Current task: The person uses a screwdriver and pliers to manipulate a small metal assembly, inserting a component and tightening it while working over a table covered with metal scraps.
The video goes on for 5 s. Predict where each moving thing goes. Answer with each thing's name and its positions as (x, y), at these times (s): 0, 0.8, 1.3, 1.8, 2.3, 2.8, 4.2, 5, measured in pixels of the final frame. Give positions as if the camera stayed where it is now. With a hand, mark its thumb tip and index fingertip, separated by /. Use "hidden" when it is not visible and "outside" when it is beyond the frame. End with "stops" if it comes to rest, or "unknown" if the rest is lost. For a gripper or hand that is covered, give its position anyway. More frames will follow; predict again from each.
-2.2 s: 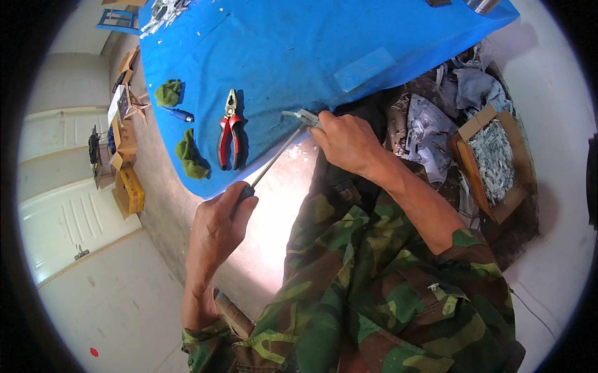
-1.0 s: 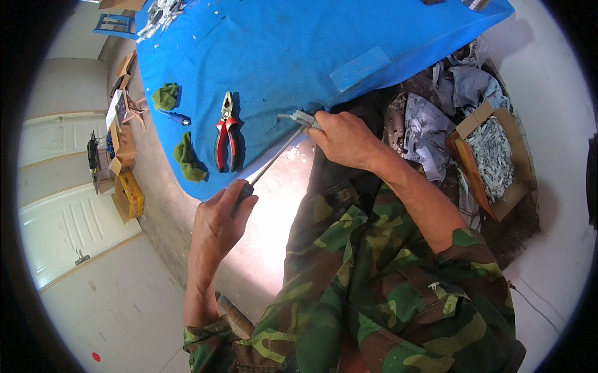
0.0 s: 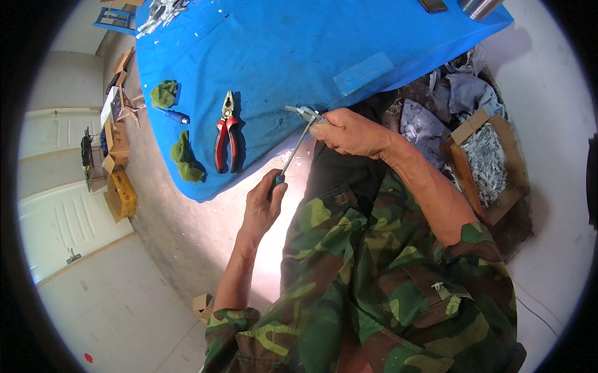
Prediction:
long screwdriver with teal handle: (287, 165) (289, 177) (305, 188) (301, 190) (302, 186) (296, 184) (241, 171) (267, 173)
small silver metal assembly: (311, 116) (344, 120) (349, 120) (336, 122) (333, 123) (330, 123) (334, 122) (326, 133)
left hand: (283, 184)/(281, 174) (282, 205)/(279, 193) (297, 215)/(293, 202) (296, 214)/(292, 203) (299, 212)/(293, 200) (293, 209)/(289, 200) (229, 210)/(215, 182) (272, 209)/(255, 192)
right hand: (312, 130)/(323, 145) (352, 106)/(332, 111) (360, 115)/(353, 111) (351, 121)/(346, 112) (342, 125)/(338, 119) (341, 126)/(340, 119) (341, 123)/(338, 123) (336, 135)/(333, 132)

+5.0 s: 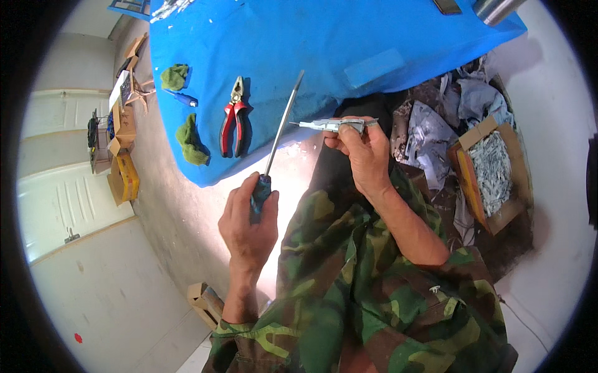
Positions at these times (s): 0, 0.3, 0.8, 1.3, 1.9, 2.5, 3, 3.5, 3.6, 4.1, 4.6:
long screwdriver with teal handle: (271, 160) (290, 165) (277, 161) (272, 158) (287, 172) (292, 187) (281, 183) (254, 159) (258, 161) (273, 174) (287, 177)
left hand: (273, 197)/(258, 178) (285, 198)/(273, 178) (277, 194)/(263, 175) (280, 192)/(265, 173) (287, 201)/(275, 182) (288, 216)/(278, 199) (274, 212)/(267, 189) (240, 185)/(237, 156) (242, 187)/(239, 163) (254, 212)/(258, 191) (266, 225)/(260, 204)
right hand: (343, 128)/(341, 125) (338, 128)/(337, 124) (340, 128)/(338, 125) (340, 128)/(338, 123) (344, 129)/(341, 126) (347, 123)/(345, 119) (341, 125)/(341, 119) (340, 126)/(339, 118) (340, 125)/(339, 118) (342, 116)/(338, 119) (344, 115)/(338, 118)

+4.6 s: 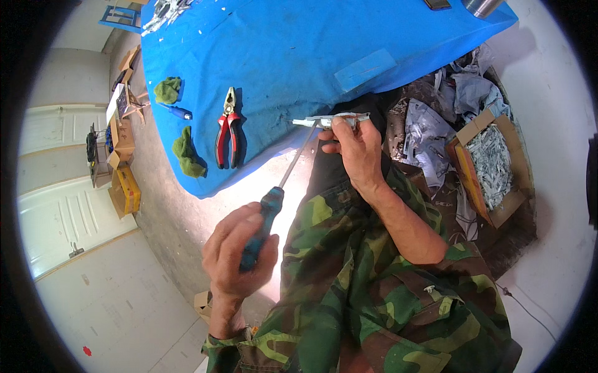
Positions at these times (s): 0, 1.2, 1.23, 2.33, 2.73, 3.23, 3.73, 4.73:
long screwdriver with teal handle: (279, 188) (234, 124) (232, 124) (245, 201) (197, 131) (205, 131) stops
small silver metal assembly: (329, 121) (314, 145) (314, 147) (321, 133) (319, 146) (333, 143) (331, 153) (321, 169)
left hand: (265, 234)/(257, 215) (192, 80)/(189, 78) (191, 81)/(188, 81) (189, 239)/(174, 216) (186, 163)/(175, 156) (212, 159)/(202, 151) (300, 167)/(286, 151) (308, 156)/(308, 149)
right hand: (337, 119)/(332, 122) (326, 144)/(320, 137) (326, 146)/(320, 138) (339, 127)/(332, 120) (336, 137)/(331, 123) (345, 140)/(336, 121) (338, 142)/(330, 127) (324, 164)/(318, 152)

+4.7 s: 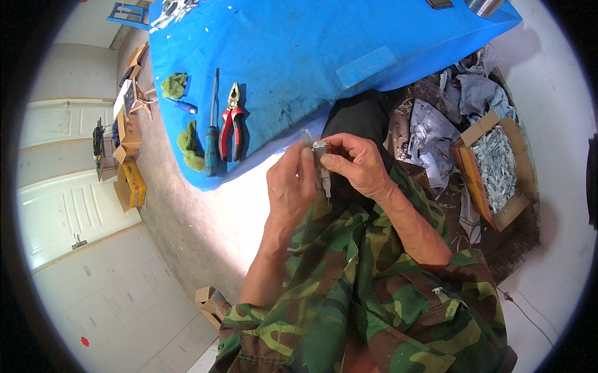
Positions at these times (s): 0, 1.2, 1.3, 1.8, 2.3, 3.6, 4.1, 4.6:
red and black pliers: (231, 118) (230, 119) (231, 118) (261, 131) (320, 173) (290, 188) stops
small silver metal assembly: (321, 164) (327, 151) (330, 148) (334, 148) (334, 153) (325, 154) (323, 149) (316, 151)
left hand: (308, 151)/(309, 144) (247, 135)/(223, 126) (247, 133)/(221, 122) (267, 149)/(249, 138) (309, 183)/(317, 178) (301, 205)/(292, 187) (299, 207)/(291, 182) (296, 205)/(285, 181)
right hand: (324, 159)/(319, 148) (333, 144)/(327, 142) (336, 141)/(329, 139) (338, 139)/(329, 134) (340, 145)/(326, 139) (322, 159)/(321, 143) (317, 165)/(320, 144) (309, 171)/(316, 148)

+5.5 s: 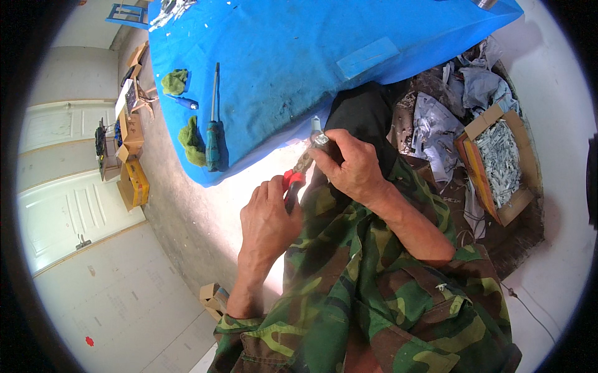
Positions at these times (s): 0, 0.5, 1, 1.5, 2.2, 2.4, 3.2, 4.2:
red and black pliers: (293, 178) (291, 187) (294, 198) (292, 189) (298, 184) (300, 183) (309, 185) (310, 191)
small silver metal assembly: (320, 142) (333, 160) (341, 174) (327, 155) (318, 146) (320, 143) (334, 141) (337, 149)
left hand: (291, 200)/(282, 181) (280, 209)/(283, 189) (290, 217)/(298, 205) (286, 209)/(289, 195) (298, 206)/(289, 183) (297, 203)/(290, 183) (305, 207)/(297, 183) (308, 213)/(299, 186)
right hand: (312, 153)/(324, 140) (329, 154)/(326, 149) (348, 151)/(331, 156) (329, 158)/(324, 151) (327, 162)/(331, 141) (330, 160)/(331, 135) (335, 147)/(344, 136) (339, 156)/(346, 141)

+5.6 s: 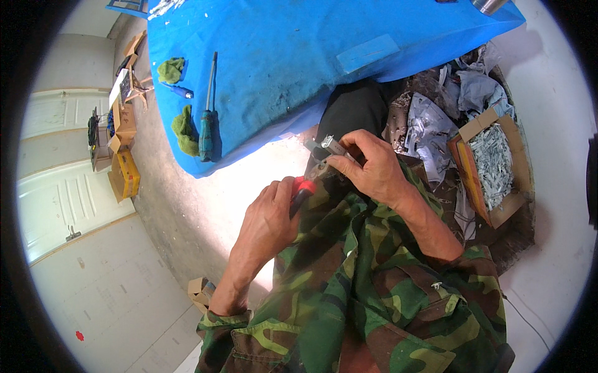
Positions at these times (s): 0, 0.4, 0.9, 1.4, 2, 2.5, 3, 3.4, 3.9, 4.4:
small silver metal assembly: (330, 149) (328, 145) (326, 149) (323, 142) (329, 150) (333, 165) (333, 163) (331, 160) stops
left hand: (295, 209)/(293, 182) (289, 198)/(288, 181) (282, 198)/(280, 184) (279, 196)/(277, 178) (285, 210)/(288, 186) (292, 216)/(296, 197) (292, 216)/(294, 195) (288, 208)/(281, 178) (287, 204)/(280, 176) (291, 199)/(282, 172)
right hand: (332, 160)/(343, 144) (333, 153)/(345, 148) (332, 154)/(346, 164) (330, 147)/(339, 147) (335, 148)/(338, 149) (335, 155)/(343, 164) (335, 155)/(339, 160) (337, 155)/(340, 151) (335, 155)/(340, 146) (330, 158)/(337, 153)

